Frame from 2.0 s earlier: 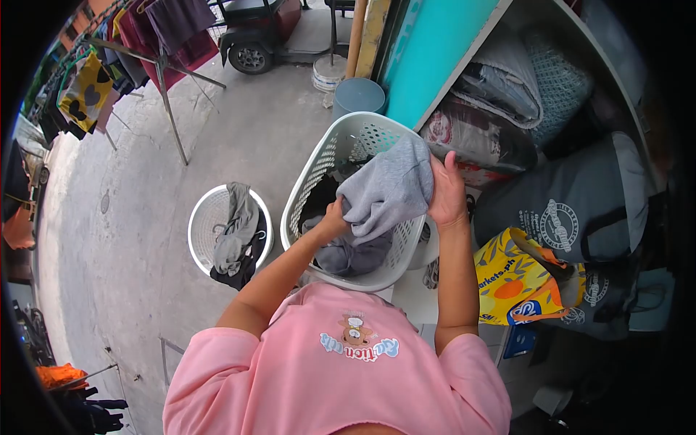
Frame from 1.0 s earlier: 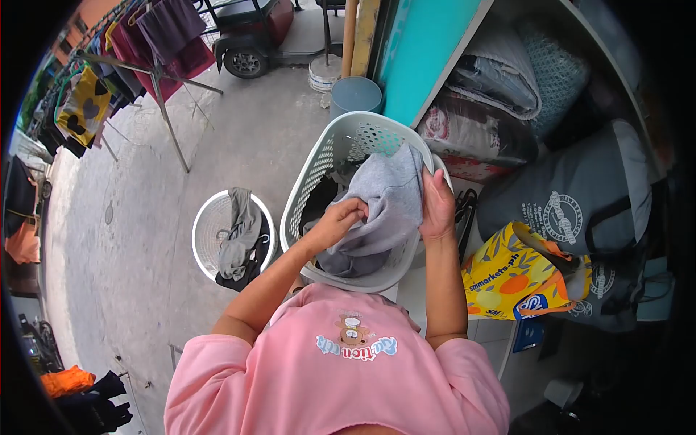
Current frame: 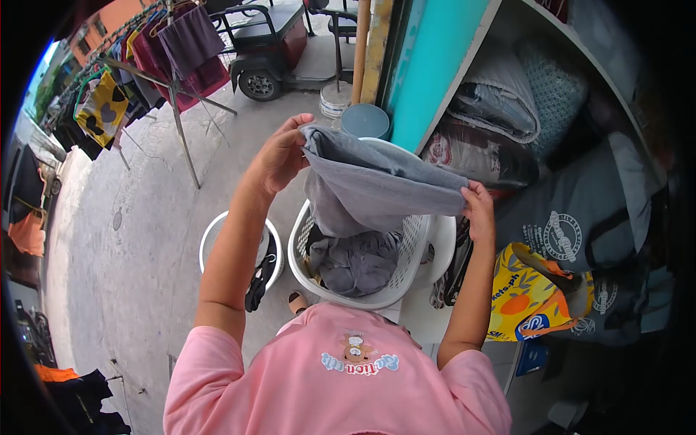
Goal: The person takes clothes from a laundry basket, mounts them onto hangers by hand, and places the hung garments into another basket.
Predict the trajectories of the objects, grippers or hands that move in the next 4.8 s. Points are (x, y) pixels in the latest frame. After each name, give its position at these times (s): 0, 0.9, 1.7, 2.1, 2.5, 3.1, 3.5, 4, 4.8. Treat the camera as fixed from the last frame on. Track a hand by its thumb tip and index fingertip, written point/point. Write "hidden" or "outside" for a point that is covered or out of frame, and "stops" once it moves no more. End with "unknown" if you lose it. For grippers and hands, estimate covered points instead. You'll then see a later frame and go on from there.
light gray ribbed shirt: (375, 183) (386, 90) (358, 173) (366, 234) (352, 228) (356, 222) (343, 197) (376, 210) (349, 199)
black hanger with metal hook: hidden (426, 202) (426, 202) (391, 189) (393, 188) (406, 224) (402, 210) (455, 194) (392, 149)
left hand: (305, 139)/(314, 120) (289, 3)/outside (311, 120)/(319, 95) (324, 232)/(339, 220) (317, 225)/(335, 199) (330, 212)/(349, 184) (377, 232)/(392, 191) (376, 187)/(375, 173) (292, 167)/(291, 156)
right hand: (466, 187)/(466, 179) (485, 54)/(490, 44) (420, 174)/(428, 166) (403, 200)/(403, 196) (411, 189)/(410, 188) (457, 245)/(459, 240) (427, 224)/(430, 219) (448, 216)/(460, 205) (445, 219)/(453, 214)

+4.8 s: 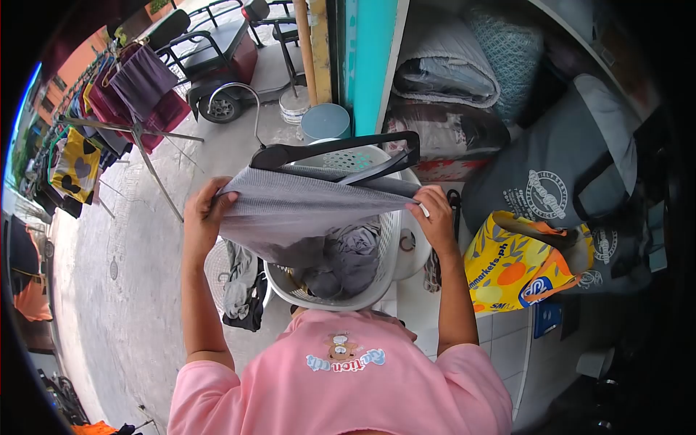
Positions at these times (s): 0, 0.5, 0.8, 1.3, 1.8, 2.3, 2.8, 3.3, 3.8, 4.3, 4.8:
light gray ribbed shirt: (304, 209) (327, 196) (326, 199) (334, 212) (318, 184) (198, 193) (155, 267) (224, 269) (237, 282) stops
black hanger with metal hook: (321, 153) (317, 150) (312, 174) (328, 182) (304, 141) (170, 209) (113, 250) (189, 265) hidden hidden hidden
left hand: (236, 194)/(233, 183) (261, 184)/(259, 171) (258, 200)/(264, 193) (246, 191)/(247, 192) (193, 176)/(179, 168) (90, 179)/(85, 159) (114, 273)/(109, 265) (199, 281)/(195, 279) (192, 293)/(187, 288) (260, 204)/(259, 194) (337, 238)/(336, 229)
right hand: (407, 207)/(414, 200) (412, 131)/(414, 103) (401, 153)/(402, 138) (426, 165)/(425, 152) (407, 147)/(411, 135) (226, 83)/(231, 63) (213, 204)/(212, 199) (285, 217)/(283, 214) (341, 239)/(338, 236) (408, 238)/(404, 234) (454, 260)/(451, 257)

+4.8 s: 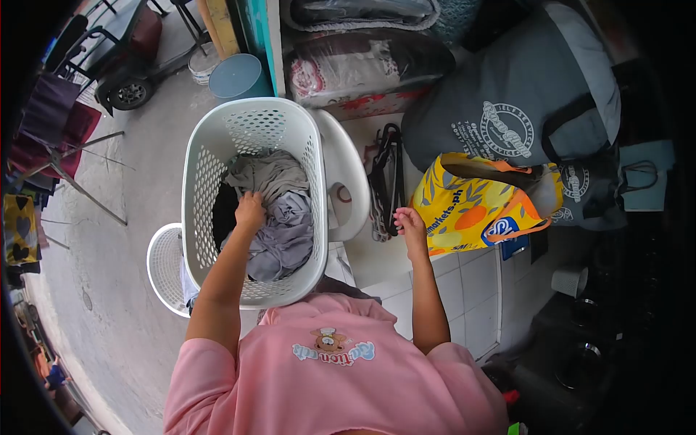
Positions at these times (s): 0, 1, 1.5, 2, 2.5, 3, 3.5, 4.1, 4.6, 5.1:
olive-gray T-shirt: (270, 175) (266, 175) (264, 169) (239, 169) (214, 151) (198, 84) (227, 173) (216, 205) (261, 201) (249, 216)
black plastic hanger: (394, 174) (392, 163) (323, 183) (283, 161) (253, 100) (247, 102) (383, 117) outside (267, 48) (255, 197)
left hand: (264, 210)/(260, 200) (237, 185)/(236, 183) (231, 180)/(237, 159) (244, 165)/(261, 136) (154, 120)/(155, 100) (218, 144)/(204, 134) (187, 138)/(188, 132) (142, 137)/(102, 127) (197, 205)/(201, 173) (192, 204)/(197, 165)
right hand: (400, 214)/(396, 210) (405, 190)/(408, 188) (380, 203)/(380, 195) (307, 161)/(310, 156) (287, 119)/(294, 115) (277, 147)/(273, 138) (412, 162)/(411, 150) (150, 93)/(166, 64) (274, 127)/(278, 112) (327, 183)/(325, 170)

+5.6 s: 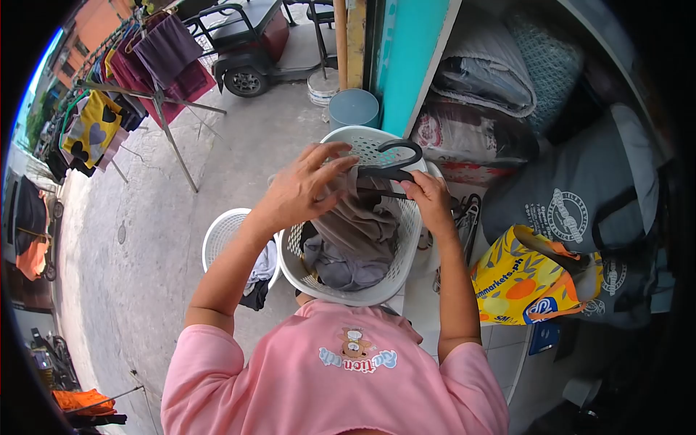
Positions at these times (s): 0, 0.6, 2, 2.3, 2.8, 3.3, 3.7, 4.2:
olive-gray T-shirt: (353, 217) (351, 200) (173, 54) (107, 175) (204, 228) (221, 246) (251, 255) (251, 255)
black plastic hanger: (386, 174) (415, 148) hidden hidden (165, 203) (185, 236) (208, 249) hidden
left hand: (341, 196)/(357, 162) (335, 169)/(327, 156) unknown
right hand: (402, 185)/(404, 180) (383, 190)/(385, 176) (304, 39)/(295, 23) (248, 131)/(245, 126) (240, 184)/(237, 183) (300, 196)/(297, 194) (327, 210)/(324, 208) (400, 226)/(395, 223)

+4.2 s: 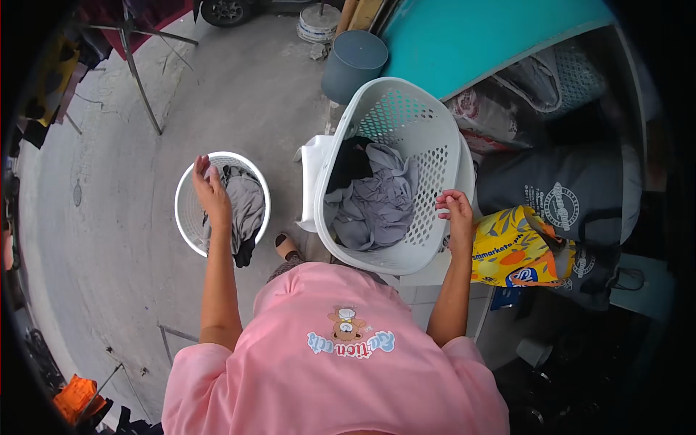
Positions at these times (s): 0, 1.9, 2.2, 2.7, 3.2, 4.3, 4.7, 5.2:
purple-gray Nike shirt: (381, 201) hidden (424, 160) (418, 114) (434, 125) (562, 67) (468, 135) (370, 179)

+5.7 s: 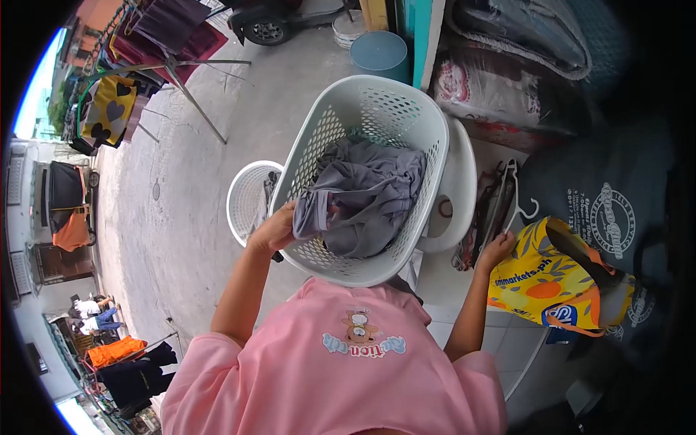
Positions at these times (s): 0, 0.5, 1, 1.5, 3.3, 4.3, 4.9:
purple-gray Nike shirt: (359, 190) (351, 188) (335, 185) (337, 174) hidden (268, 221) (268, 221)
white plastic hanger: (511, 201) (416, 205) (392, 161) (308, 153) hidden (245, 213) (245, 213)
light lavender-gray garment: (359, 237) (359, 237) (359, 237) (359, 237) (359, 237) (359, 207) (334, 190)
left hand: (313, 204)/(328, 199) (315, 209)/(320, 183) (286, 206)/(293, 193) (234, 201)/(232, 191) unknown
right hand: (503, 233)/(507, 229) (477, 229)/(477, 219) (340, 219)/(343, 197) (400, 176)/(406, 172) unknown

